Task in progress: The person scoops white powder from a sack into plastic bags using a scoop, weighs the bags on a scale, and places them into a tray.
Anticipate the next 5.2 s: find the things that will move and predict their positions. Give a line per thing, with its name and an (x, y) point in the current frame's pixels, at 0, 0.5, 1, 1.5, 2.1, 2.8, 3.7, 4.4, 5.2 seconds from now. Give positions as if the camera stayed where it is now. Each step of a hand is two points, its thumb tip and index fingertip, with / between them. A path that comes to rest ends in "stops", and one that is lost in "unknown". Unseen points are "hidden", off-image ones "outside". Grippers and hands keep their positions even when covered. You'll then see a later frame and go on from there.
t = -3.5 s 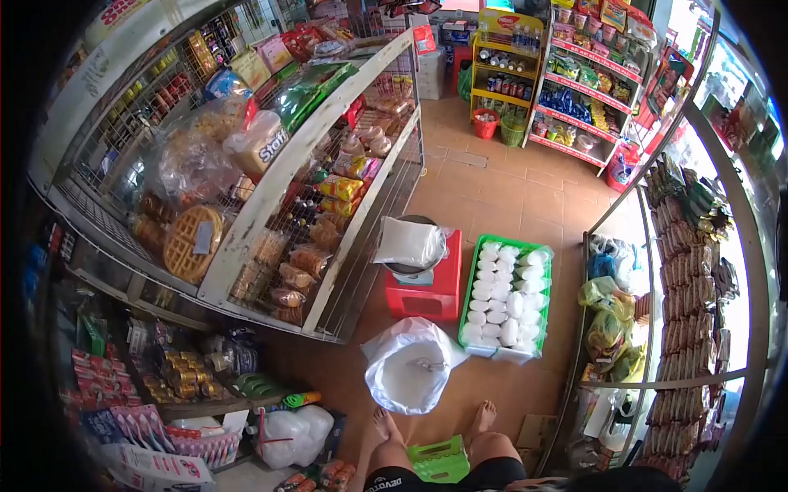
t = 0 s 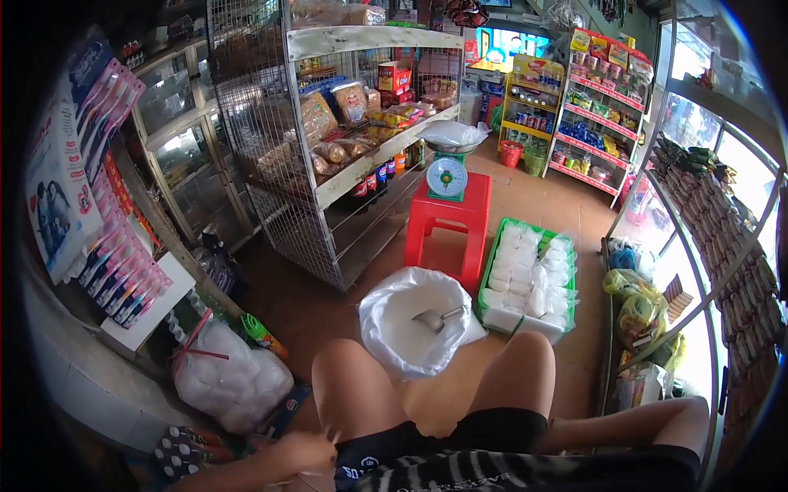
left hand: (331, 462)/(321, 456) (374, 433)/(366, 428) (391, 414)/(416, 414) (340, 469)/(333, 464) (337, 485)/(331, 480) (388, 399)/(378, 401) (423, 380)/(436, 380) (631, 474)/(660, 458) (566, 390)/(589, 371)
right hand: (548, 457)/(539, 454) (484, 422)/(493, 416) (486, 424)/(484, 411) (535, 473)/(537, 464) (533, 481)/(535, 477) (462, 400)/(468, 398) (484, 428)/(473, 447) (471, 389)/(464, 381) (449, 379)/(439, 373)

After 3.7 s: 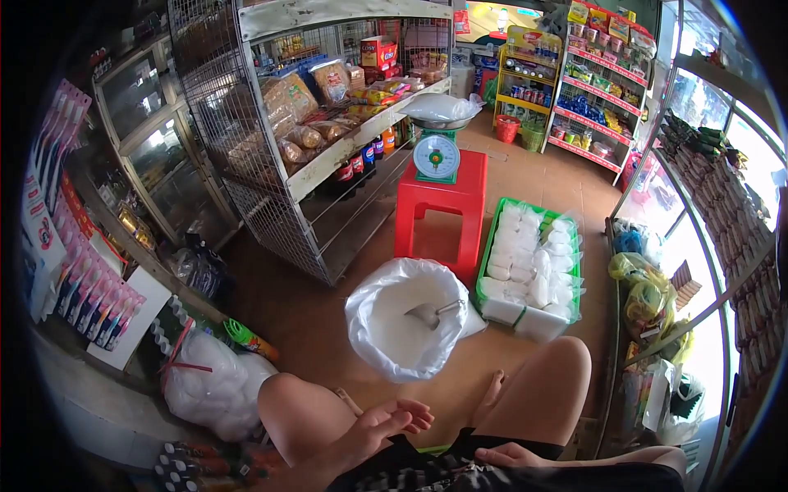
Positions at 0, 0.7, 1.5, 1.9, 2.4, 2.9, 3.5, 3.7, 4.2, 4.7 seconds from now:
right hand: (480, 453)/(468, 471) (466, 412)/(458, 401) (442, 397)/(430, 389) (435, 376)/(428, 370) (442, 339)/(428, 335) (428, 327)/(414, 299) (450, 288)/(405, 318) (444, 288)/(399, 321) (426, 269)/(381, 310) (437, 273)/(388, 302)

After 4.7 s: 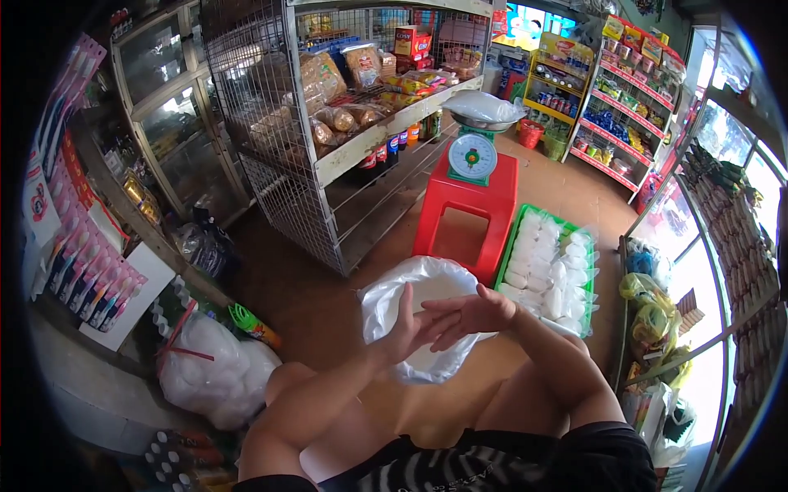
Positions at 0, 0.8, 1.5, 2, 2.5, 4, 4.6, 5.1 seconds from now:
left hand: (406, 283)/(459, 307) (433, 320)/(435, 323) unknown
right hand: (484, 283)/(424, 308) outside unknown

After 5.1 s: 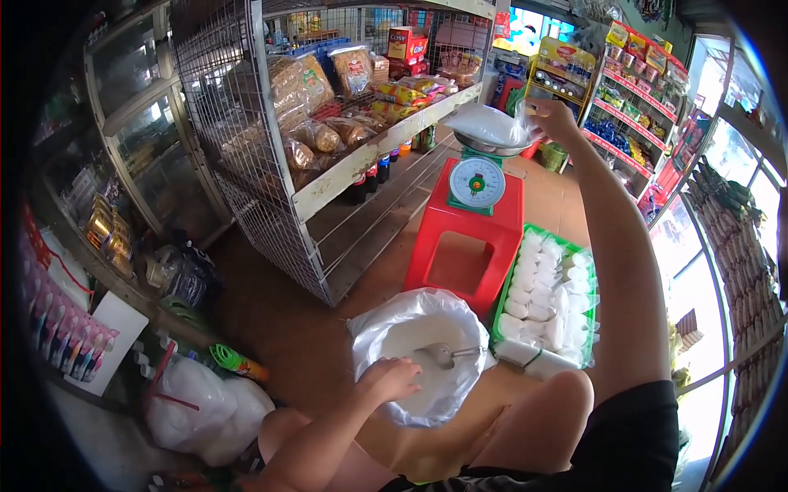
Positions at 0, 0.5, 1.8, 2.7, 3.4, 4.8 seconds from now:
right hand: (531, 120)/(525, 102) (534, 126)/(540, 137) (533, 128)/(539, 143) (541, 203)/(541, 210) (533, 117)/(539, 118) (447, 340)/(451, 332)

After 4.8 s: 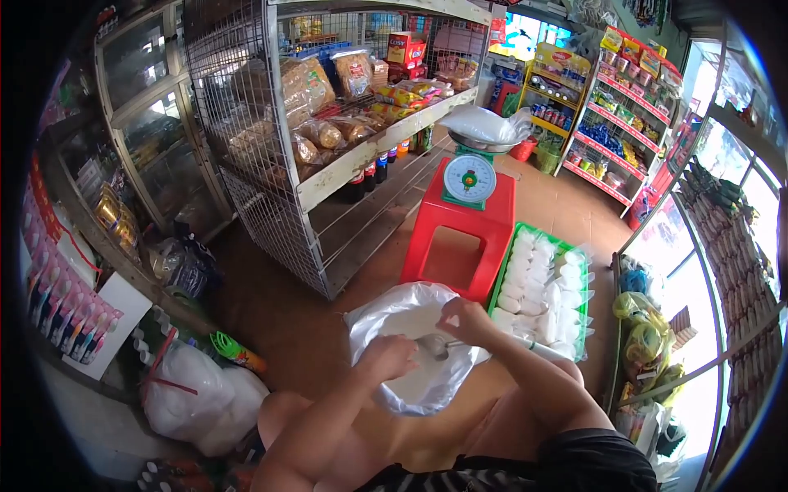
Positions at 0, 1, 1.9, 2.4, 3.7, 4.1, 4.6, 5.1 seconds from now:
left hand: (416, 363)/(413, 351) (424, 335)/(420, 327) (425, 340)/(416, 335) (424, 344)/(419, 338) (468, 368)/(468, 331) (472, 366)/(467, 333) (475, 380)/(475, 339) (470, 362)/(465, 310)
right hand: (440, 325)/(444, 318) (429, 354)/(425, 346) (428, 349)/(421, 338) (425, 350)/(418, 333) (420, 354)/(408, 333) (416, 358)/(403, 331) (408, 347)/(394, 327) (417, 342)/(411, 310)

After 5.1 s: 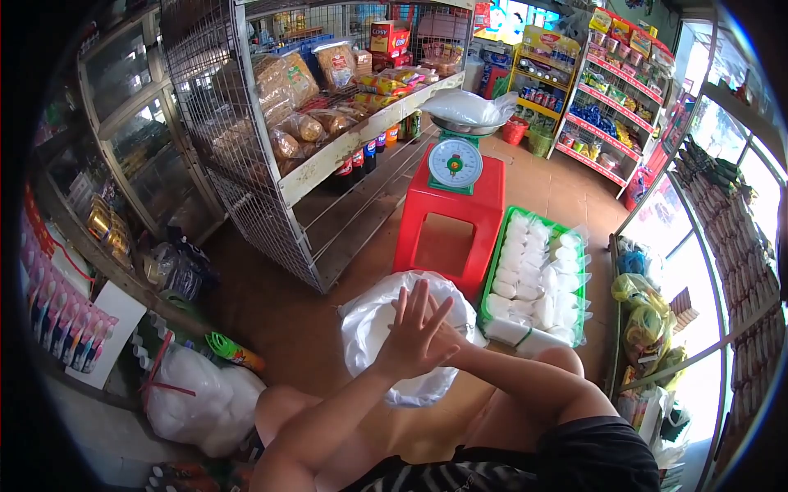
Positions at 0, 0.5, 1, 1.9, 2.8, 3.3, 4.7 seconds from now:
left hand: (459, 352)/(450, 298) (392, 298)/(378, 271) (390, 300)/(407, 287) (420, 339)/(411, 333) (422, 361)/(419, 354) (429, 368)/(428, 356) (411, 346)/(410, 334)
right hand: (408, 332)/(400, 300) (403, 349)/(426, 277) (415, 302)/(418, 284) (435, 324)/(438, 319) (446, 371)/(443, 354) (496, 241)/(503, 232) (517, 119)/(526, 121)

